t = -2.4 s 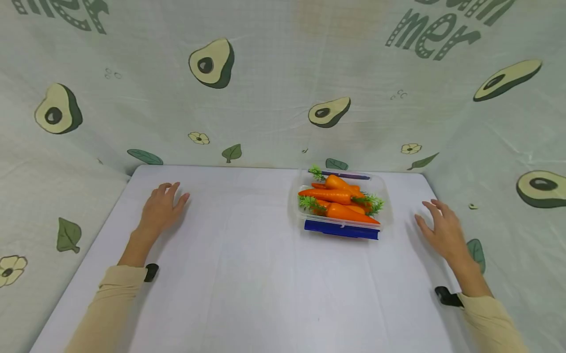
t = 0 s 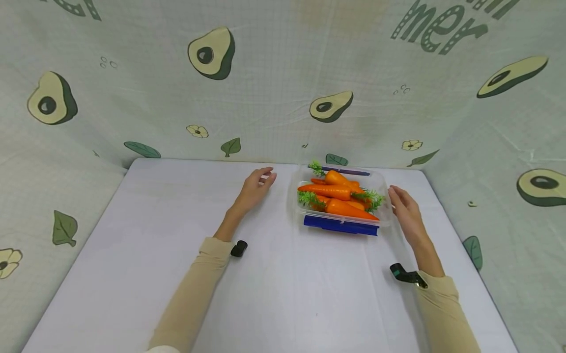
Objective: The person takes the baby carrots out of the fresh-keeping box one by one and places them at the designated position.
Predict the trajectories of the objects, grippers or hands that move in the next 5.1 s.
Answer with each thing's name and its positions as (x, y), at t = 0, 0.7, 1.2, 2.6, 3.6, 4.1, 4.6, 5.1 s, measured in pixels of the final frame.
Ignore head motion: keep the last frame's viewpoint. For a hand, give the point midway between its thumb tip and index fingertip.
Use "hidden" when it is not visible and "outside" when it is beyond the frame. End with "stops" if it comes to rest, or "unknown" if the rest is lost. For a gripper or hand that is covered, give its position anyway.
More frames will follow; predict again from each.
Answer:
clear plastic box with blue clips: (341, 200) (341, 200) (340, 200) (329, 202) (310, 208) (302, 211) (296, 215) (291, 219)
orange carrot with green leaves: (348, 210) (348, 210) (347, 210) (335, 213) (317, 220) (309, 224) (303, 228) (298, 231)
orange carrot with green leaves: (328, 191) (328, 191) (328, 191) (316, 194) (299, 201) (291, 203) (285, 206) (279, 210)
orange carrot with green leaves: (348, 203) (348, 203) (348, 203) (335, 206) (316, 215) (308, 218) (300, 223) (293, 225)
left hand: (275, 172) (295, 176) (299, 178) (286, 181) (266, 187) (257, 191) (251, 194) (244, 199)
right hand: (397, 188) (392, 190) (391, 190) (379, 193) (361, 197) (353, 200) (347, 203) (342, 206)

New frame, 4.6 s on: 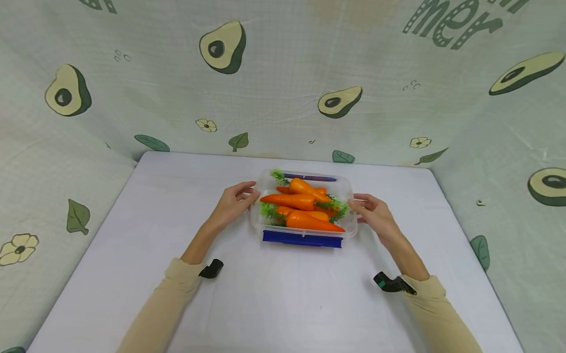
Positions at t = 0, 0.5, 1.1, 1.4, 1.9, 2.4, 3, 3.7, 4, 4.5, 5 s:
clear plastic box with blue clips: (303, 210) (298, 213) (290, 216) stops
orange carrot with green leaves: (310, 223) (305, 226) (296, 230) (293, 230) (293, 230) (293, 230) (293, 230) (292, 229) (292, 229) (298, 221) (309, 212)
orange carrot with green leaves: (292, 201) (287, 204) (278, 208) stops
orange carrot with green leaves: (310, 215) (304, 217) (295, 221) (293, 221) (287, 225) stops
left hand: (258, 189) (252, 193) (242, 197) stops
right hand: (354, 199) (349, 201) (341, 204) (338, 205) (338, 198) (323, 200) (298, 215) (284, 229) (284, 229) (292, 220) (305, 205)

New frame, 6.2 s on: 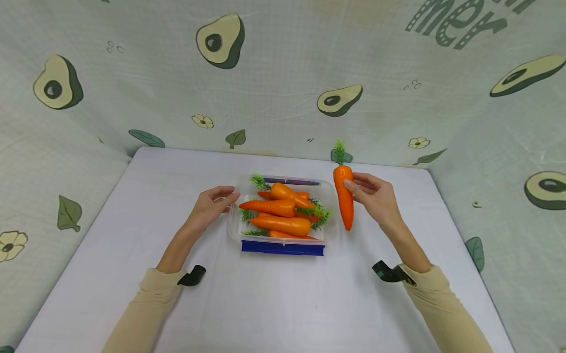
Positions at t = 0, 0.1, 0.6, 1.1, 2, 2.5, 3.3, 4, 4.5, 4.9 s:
right hand: (352, 180) (355, 180) (361, 184) (358, 188) (353, 193) (355, 195) (360, 194) (353, 187) (334, 190) (317, 194)

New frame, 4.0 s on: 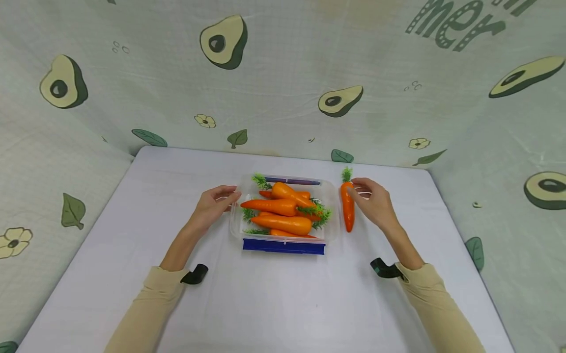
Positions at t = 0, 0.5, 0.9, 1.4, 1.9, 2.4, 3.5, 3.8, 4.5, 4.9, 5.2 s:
orange carrot with green leaves: (273, 206) (273, 206) (273, 206) (273, 206) (273, 206) (274, 206) (278, 200) (281, 194) (304, 177) (327, 174) (342, 168)
right hand: (354, 187) (334, 189) (318, 193) (298, 199) (287, 206) (281, 209) (289, 206) (294, 201) (318, 187) (340, 182) (356, 180)

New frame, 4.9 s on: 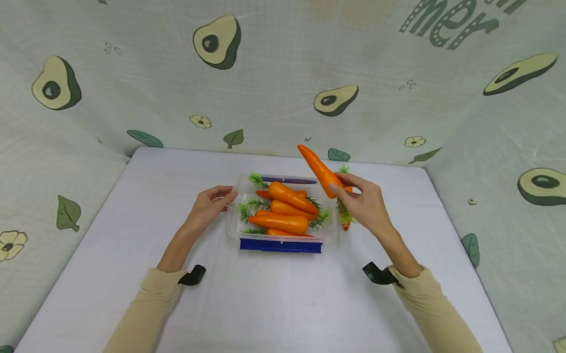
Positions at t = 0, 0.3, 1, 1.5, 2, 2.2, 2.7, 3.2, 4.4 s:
orange carrot with green leaves: (323, 174) (338, 168) (356, 175) (362, 182) (361, 188) stops
right hand: (335, 182) (352, 179) (369, 185) (375, 190) (374, 195) (373, 196) (372, 196) (372, 197) (362, 186)

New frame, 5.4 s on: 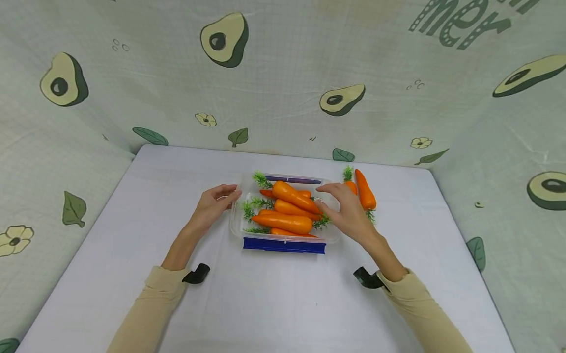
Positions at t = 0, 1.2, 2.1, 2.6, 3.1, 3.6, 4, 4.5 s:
orange carrot with green leaves: (286, 223) (286, 222) (288, 219) (291, 204) (313, 186) (344, 176) (365, 179) (383, 182)
right hand: (318, 199) (293, 224) (293, 224) (303, 213) (322, 197) (353, 185) (374, 186) (393, 189)

